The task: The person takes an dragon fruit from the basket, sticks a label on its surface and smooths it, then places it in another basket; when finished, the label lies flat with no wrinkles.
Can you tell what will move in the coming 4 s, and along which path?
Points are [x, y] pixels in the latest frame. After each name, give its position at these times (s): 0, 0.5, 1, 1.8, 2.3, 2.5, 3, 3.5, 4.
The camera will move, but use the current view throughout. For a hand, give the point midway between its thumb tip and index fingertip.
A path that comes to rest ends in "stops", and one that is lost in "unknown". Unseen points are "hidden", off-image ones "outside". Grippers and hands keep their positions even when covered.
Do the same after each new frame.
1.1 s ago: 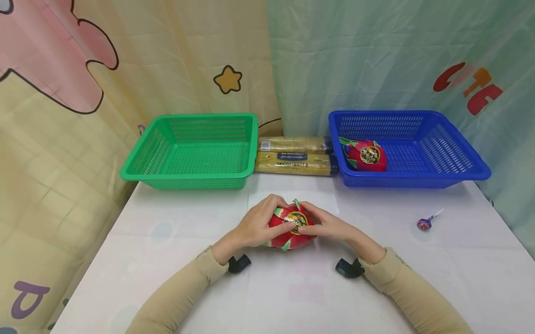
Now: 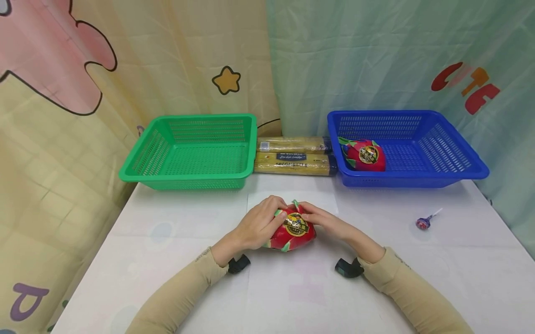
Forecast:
red dragon fruit with round label: [291, 228] [290, 228] [290, 228] [290, 228] [289, 229] [289, 229] [294, 231] [334, 228] hidden
left hand: [286, 214] [286, 214] [286, 215] [288, 217] [285, 214] [287, 215] [291, 220] [318, 207] unknown
right hand: [295, 211] [299, 219] [300, 218] [293, 209] [292, 208] [293, 209] [292, 226] [344, 215] unknown

